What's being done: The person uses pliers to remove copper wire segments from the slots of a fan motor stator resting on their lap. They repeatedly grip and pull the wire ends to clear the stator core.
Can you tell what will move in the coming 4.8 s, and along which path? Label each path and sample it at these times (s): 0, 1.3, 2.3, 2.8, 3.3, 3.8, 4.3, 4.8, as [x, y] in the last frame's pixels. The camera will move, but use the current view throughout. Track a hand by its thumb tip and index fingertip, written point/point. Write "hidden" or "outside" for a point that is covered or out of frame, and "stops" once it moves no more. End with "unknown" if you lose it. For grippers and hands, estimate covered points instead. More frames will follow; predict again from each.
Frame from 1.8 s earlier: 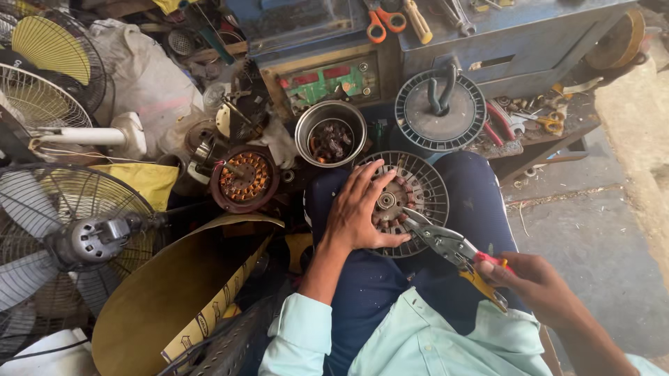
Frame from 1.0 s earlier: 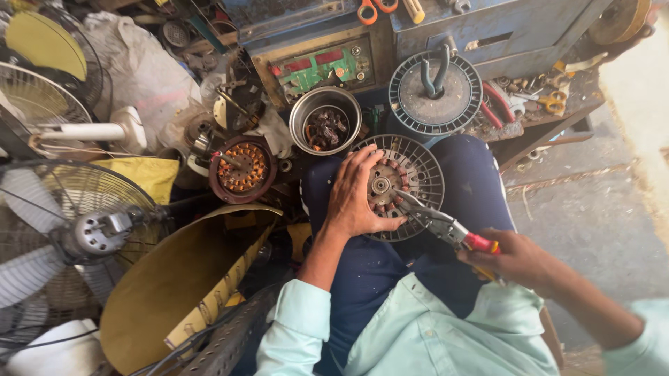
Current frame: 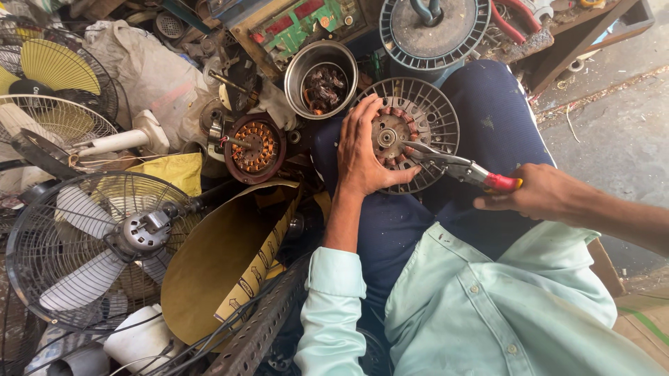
metal cutting pliers with red and yellow handles: [466, 171] [472, 192] [466, 174] [464, 180] [482, 223] [474, 220] [462, 202] [464, 177]
left hand: [417, 168]/[378, 100] [420, 173]/[386, 110] [417, 169]/[377, 104] [416, 173]/[380, 107] [422, 168]/[396, 156] [422, 172]/[408, 154] [415, 179]/[401, 161] [414, 174]/[396, 164]
right hand: [479, 204]/[519, 207] [505, 219]/[498, 201] [483, 198]/[521, 213] [480, 211]/[499, 208] [493, 259]/[503, 260] [476, 248]/[489, 243] [464, 228]/[485, 233] [481, 205]/[502, 201]

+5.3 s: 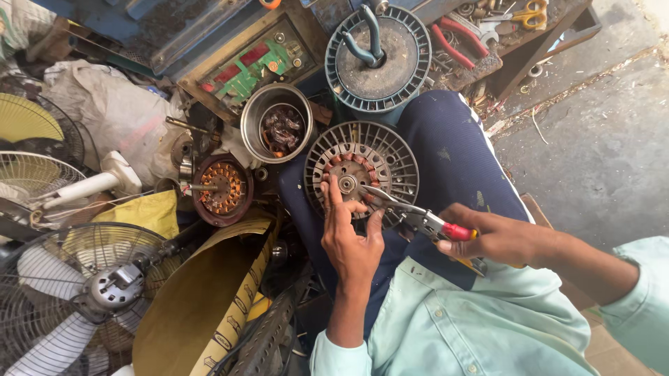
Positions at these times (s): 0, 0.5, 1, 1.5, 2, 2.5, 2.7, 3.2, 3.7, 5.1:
metal cutting pliers with red and yellow handles: [431, 225] [430, 223] [439, 245] [453, 272] [436, 264] [433, 255] [432, 255] [428, 258] [426, 244] [427, 231]
left hand: [383, 212]/[363, 210] [384, 210]/[357, 210] [388, 214]/[364, 198] [376, 205]/[364, 196] [372, 206]/[362, 200] [369, 207]/[362, 200] [369, 207]/[361, 200] [368, 207]/[360, 203] [369, 208]/[363, 203] [377, 215]/[360, 211]
right hand: [437, 247]/[441, 227] [431, 249]/[454, 248] [445, 277]/[475, 277] [457, 311]/[471, 301] [474, 313]/[446, 289] [465, 301]/[433, 278] [465, 302]/[432, 278] [459, 302]/[427, 281] [460, 283]/[428, 257] [455, 247]/[446, 247]

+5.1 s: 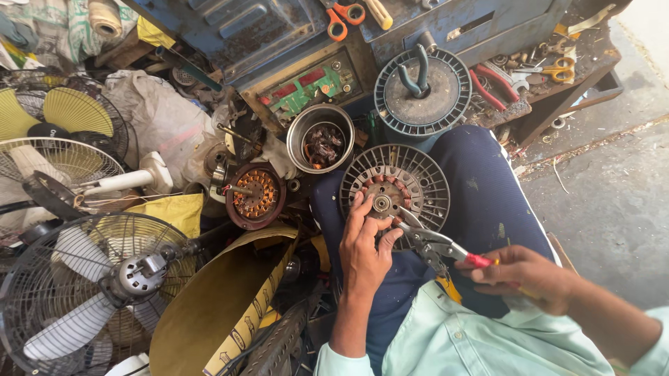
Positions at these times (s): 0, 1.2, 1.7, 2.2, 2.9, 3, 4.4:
metal cutting pliers with red and yellow handles: [445, 252] [435, 267] [447, 271] [471, 267] [449, 275] [448, 270] [459, 246]
left hand: [403, 229]/[386, 224] [395, 225]/[388, 224] [397, 222]/[389, 219] [399, 222]/[391, 213] [392, 216]/[385, 210] [391, 216]/[384, 211] [403, 233]/[383, 172]
right hand: [474, 269]/[463, 270] [441, 297]/[438, 287] [464, 301]/[474, 290] [480, 303]/[494, 300] [473, 312]/[462, 288] [467, 307]/[460, 285] [491, 268]/[479, 246]

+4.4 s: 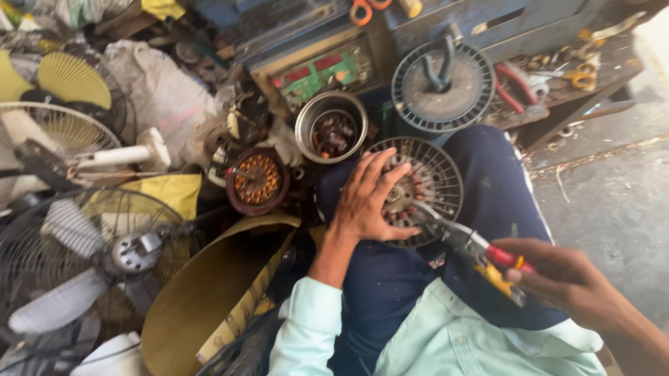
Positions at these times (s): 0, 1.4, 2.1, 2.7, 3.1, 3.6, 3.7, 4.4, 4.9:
metal cutting pliers with red and yellow handles: [473, 247] [468, 222] [473, 229] [473, 257] [471, 245] [471, 242] [473, 241] [470, 238] [478, 259]
round motor stator with cut copper windings: [397, 193] [392, 179] [399, 185] [394, 189] [395, 187] [394, 189] [395, 188] stops
left hand: [418, 229]/[405, 165] [415, 211]/[393, 154] [417, 216]/[399, 162] [418, 221]/[393, 163] [418, 220]/[393, 160] [415, 223]/[393, 164] [416, 222]/[393, 163] [417, 218]/[396, 159] [422, 220]/[399, 161]
right hand: [505, 270]/[492, 248] [476, 247]/[496, 267] [480, 263]/[512, 268] [485, 287]/[501, 287] [483, 272]/[497, 268] [477, 269]/[484, 269] [477, 268]/[488, 278] [474, 268]/[491, 266] [477, 289]/[494, 291]

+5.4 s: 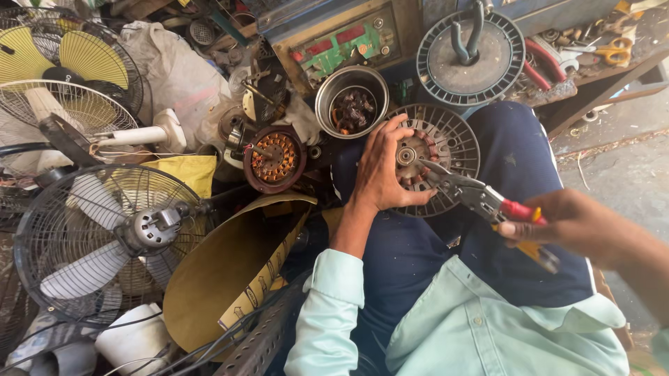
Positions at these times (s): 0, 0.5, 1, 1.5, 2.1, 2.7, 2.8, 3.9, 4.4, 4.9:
metal cutting pliers with red and yellow handles: [487, 203] [488, 195] [491, 197] [492, 209] [483, 209] [460, 235] [432, 265] [438, 268] [453, 259] [465, 270]
round motor stator with cut copper windings: [409, 156] [407, 155] [412, 158] [414, 160] [413, 166] [428, 172] [421, 182] [412, 179] [415, 176] [404, 173]
left hand: [431, 190]/[409, 130] [431, 189]/[407, 130] [435, 191]/[410, 134] [439, 193]/[415, 129] [438, 193]/[425, 136] [450, 200]/[424, 138] [440, 203]/[422, 144] [439, 211]/[409, 151] [442, 208]/[415, 151] [443, 186]/[385, 161]
right hand: [501, 230]/[514, 233] [507, 222]/[515, 215] [496, 230]/[541, 238] [527, 258]/[512, 247] [509, 257]/[526, 240] [519, 303]/[541, 289] [521, 302]/[542, 284] [501, 301]/[494, 282] [487, 287]/[487, 270] [504, 269]/[505, 251]

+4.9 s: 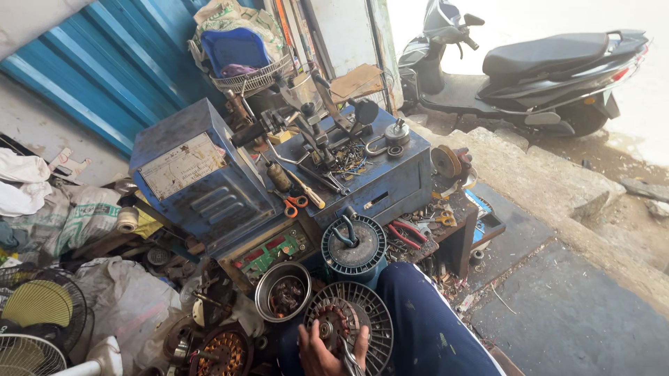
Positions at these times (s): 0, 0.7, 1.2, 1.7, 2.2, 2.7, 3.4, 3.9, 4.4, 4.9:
metal cutting pliers with red and yellow handles: [352, 364] [341, 312] [363, 337] [404, 358] outside outside outside outside outside [439, 372]
round motor stator with cut copper windings: [331, 326] [321, 311] [324, 329] [337, 326] [340, 324] [339, 321] [343, 318] [344, 316] [351, 318] [349, 321]
left hand: [364, 328]/[314, 320] [350, 322]/[303, 306] [364, 337]/[312, 322] [362, 354]/[339, 342] [353, 349]/[344, 338] [349, 342]/[344, 338] [348, 340]/[346, 335] [350, 338]/[347, 334] [355, 340]/[350, 330] [359, 345]/[353, 334]
right hand: [370, 352]/[374, 343] [377, 264]/[379, 284] [406, 330]/[412, 332] outside/[452, 358] outside outside outside outside outside outside

